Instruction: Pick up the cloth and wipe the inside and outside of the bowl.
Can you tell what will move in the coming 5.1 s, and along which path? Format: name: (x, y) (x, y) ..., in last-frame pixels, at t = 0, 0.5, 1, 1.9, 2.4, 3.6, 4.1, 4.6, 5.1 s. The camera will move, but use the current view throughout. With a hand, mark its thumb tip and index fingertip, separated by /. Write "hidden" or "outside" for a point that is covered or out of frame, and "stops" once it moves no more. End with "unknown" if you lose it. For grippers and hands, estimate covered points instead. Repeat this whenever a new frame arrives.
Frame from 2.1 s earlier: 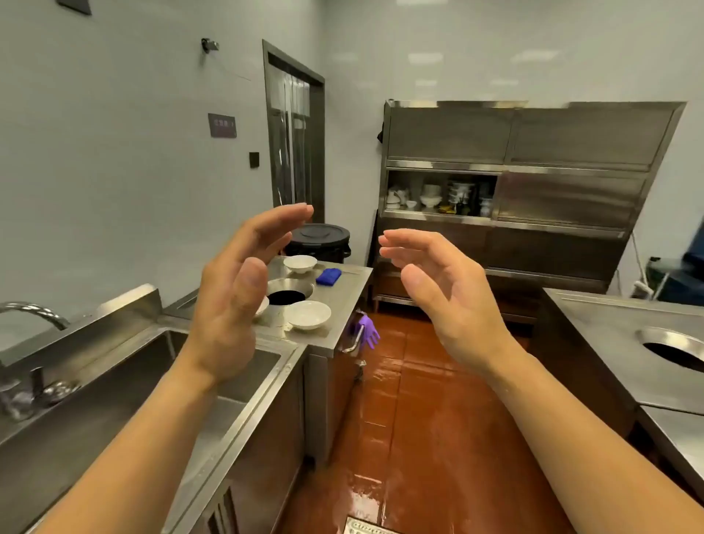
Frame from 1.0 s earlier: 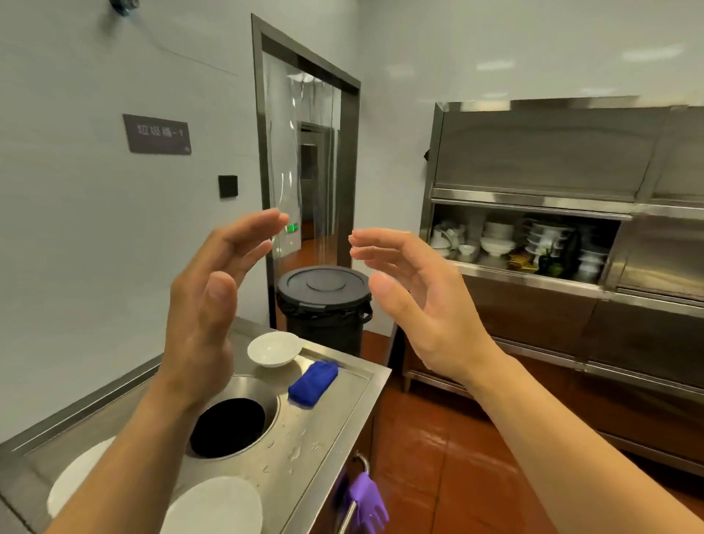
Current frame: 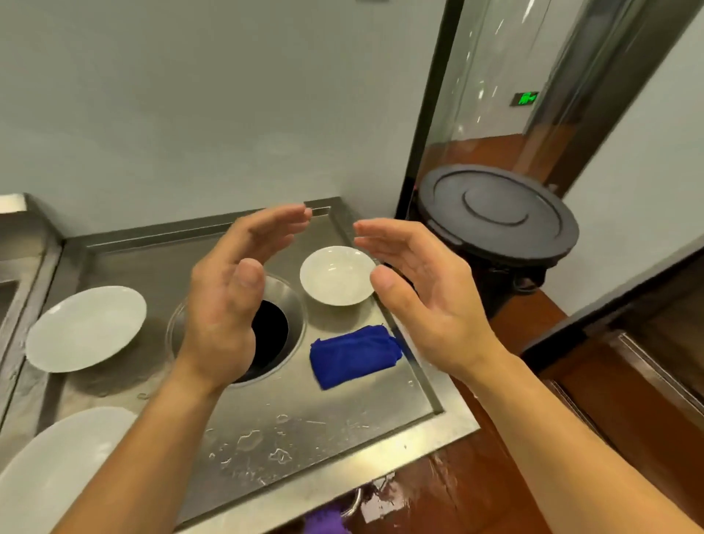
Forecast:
blue cloth: (354, 356) (354, 356) (351, 354) (372, 295) (387, 273) (304, 292) (309, 305) (329, 300) (373, 301)
white bowl: (338, 275) (338, 275) (338, 275) (338, 275) (336, 280) (299, 275) (292, 282) (318, 295) (360, 363)
left hand: (260, 237)/(300, 200) (328, 272)/(334, 267) (341, 353)/(326, 334) (340, 255)/(336, 251) (332, 300)/(321, 289) (269, 276)/(276, 271) (262, 280)/(268, 270) (282, 285)/(287, 282) (323, 339)/(330, 334)
right hand: (369, 261)/(360, 222) (375, 274)/(365, 263) (357, 348)/(352, 329) (363, 285)/(363, 281) (389, 264)/(390, 254) (288, 296)/(293, 296) (306, 309)/(308, 309) (327, 300)/(329, 300) (368, 279)/(369, 287)

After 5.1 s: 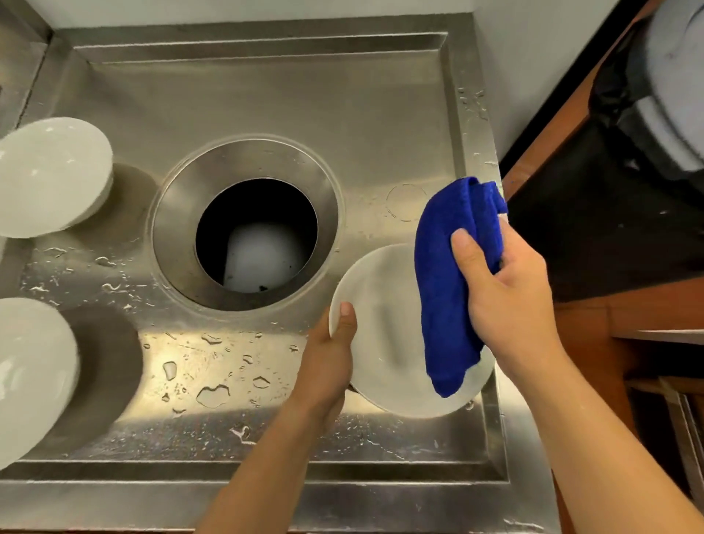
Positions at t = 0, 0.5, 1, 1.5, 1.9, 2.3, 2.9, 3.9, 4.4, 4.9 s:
blue cloth: (451, 281) (425, 304) (70, 301) outside outside (31, 303) outside (23, 279) (46, 259) (32, 280)
white bowl: (401, 330) (397, 332) (441, 316) stops
white bowl: (33, 377) (33, 377) (33, 377) (33, 377) (44, 378) (3, 344) outside outside outside outside
left hand: (344, 297)/(359, 291) (341, 295)/(351, 288) outside outside outside outside outside outside outside outside
right hand: (458, 225)/(454, 244) (426, 249)/(420, 256) (8, 214)/(46, 244) outside outside (29, 290)/(22, 264) outside (15, 269)/(27, 258) (34, 238)/(47, 224) (33, 260)/(35, 254)

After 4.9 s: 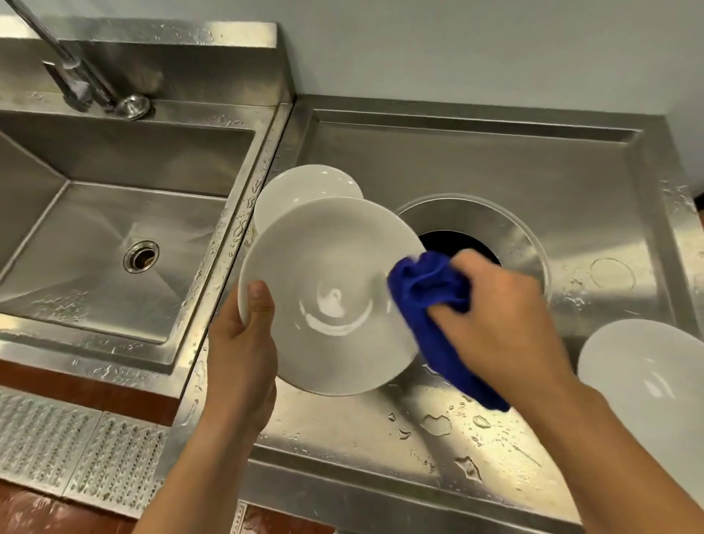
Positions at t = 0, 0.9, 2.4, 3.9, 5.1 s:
blue cloth: (431, 308) (400, 332) outside (318, 169) (335, 176)
white bowl: (332, 295) (333, 363) (631, 391) hidden hidden
white bowl: (305, 190) (305, 190) (305, 190) (305, 190) (321, 179)
left hand: (256, 277)/(276, 264) (274, 338)/(279, 327) (630, 321)/(630, 334) (256, 205)/(252, 205) (282, 187)/(281, 170)
right hand: (431, 293)/(443, 290) (399, 297)/(403, 293) outside (322, 132)/(321, 129) (331, 167)/(332, 139)

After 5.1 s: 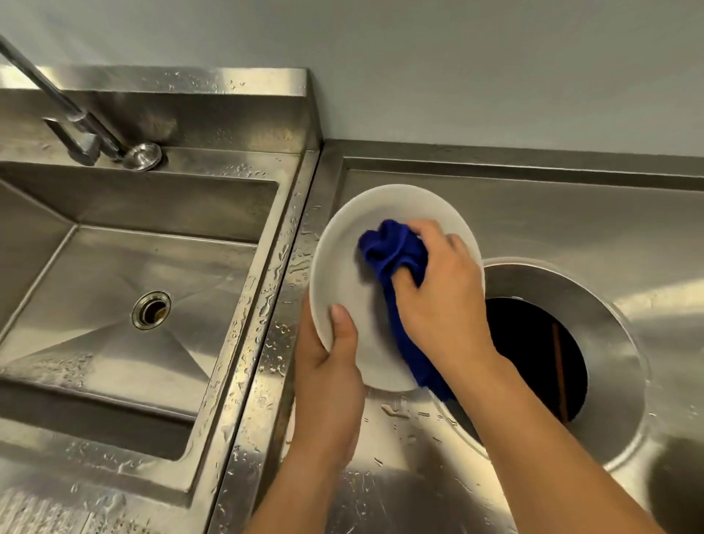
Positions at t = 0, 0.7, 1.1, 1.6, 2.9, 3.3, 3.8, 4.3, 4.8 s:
blue cloth: (398, 275) (470, 335) (534, 241) (481, 274) outside outside outside outside outside
white bowl: (385, 286) (430, 259) (482, 255) (534, 293) outside outside outside outside outside
left hand: (337, 304)/(332, 273) (360, 268)/(367, 242) (435, 279)/(411, 240) (447, 292)/(473, 278) outside outside outside outside outside
right hand: (393, 264)/(393, 228) (450, 326)/(462, 312) (540, 226)/(552, 188) (474, 255)/(482, 243) outside outside outside outside unknown

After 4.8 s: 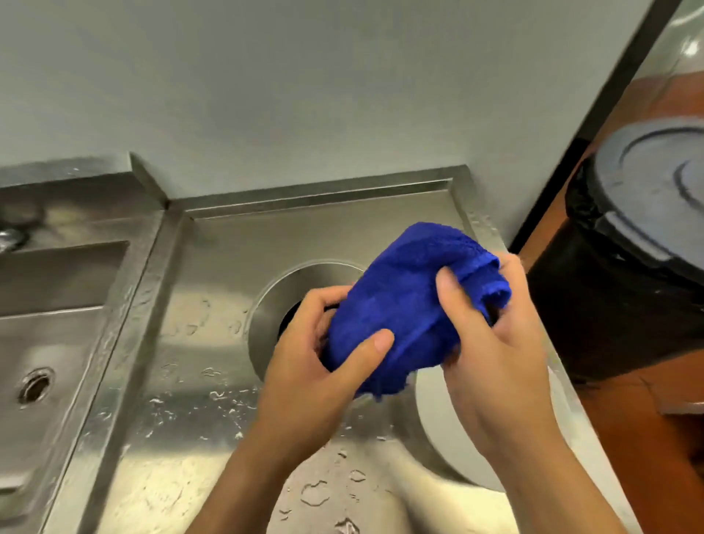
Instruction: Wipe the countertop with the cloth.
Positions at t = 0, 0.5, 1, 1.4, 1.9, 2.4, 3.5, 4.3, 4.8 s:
blue cloth: (409, 306) (147, 465) (185, 490) (178, 470) (186, 396) (201, 315) (246, 246) (391, 235) (420, 234)
left hand: (393, 343)/(376, 299) (117, 458)/(132, 416) (164, 469)/(170, 447) (176, 454)/(163, 418) (181, 383)/(164, 354) (196, 300)/(181, 279) (241, 227)/(229, 211) (390, 212)/(379, 200) (418, 212)/(412, 200)
right hand: (438, 277)/(450, 270) (194, 421)/(195, 403) (218, 467)/(219, 439) (179, 451)/(206, 411) (182, 376)/(206, 342) (198, 296)/(214, 273) (246, 223)/(253, 208) (395, 213)/(402, 197) (422, 211)/(422, 194)

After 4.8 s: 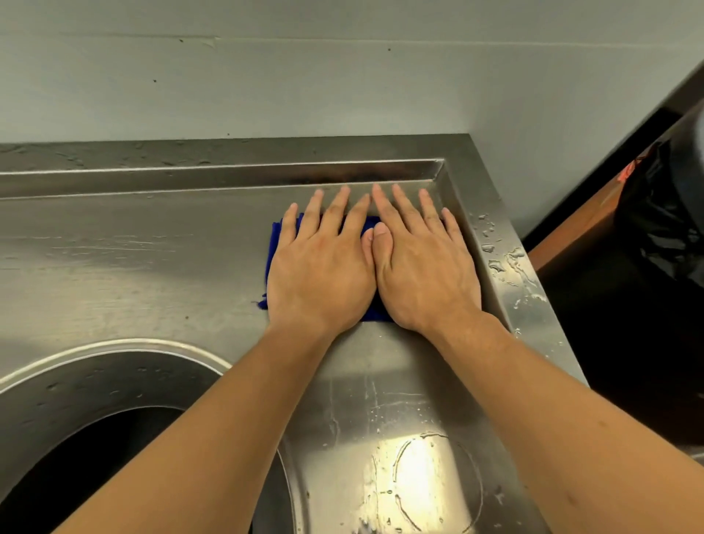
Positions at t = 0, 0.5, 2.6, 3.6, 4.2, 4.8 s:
blue cloth: (372, 273) (398, 381) outside hidden outside hidden
left hand: (369, 227)/(360, 195) (384, 335)/(377, 280) outside outside outside outside
right hand: (379, 225)/(380, 184) (397, 335)/(391, 274) outside outside outside outside

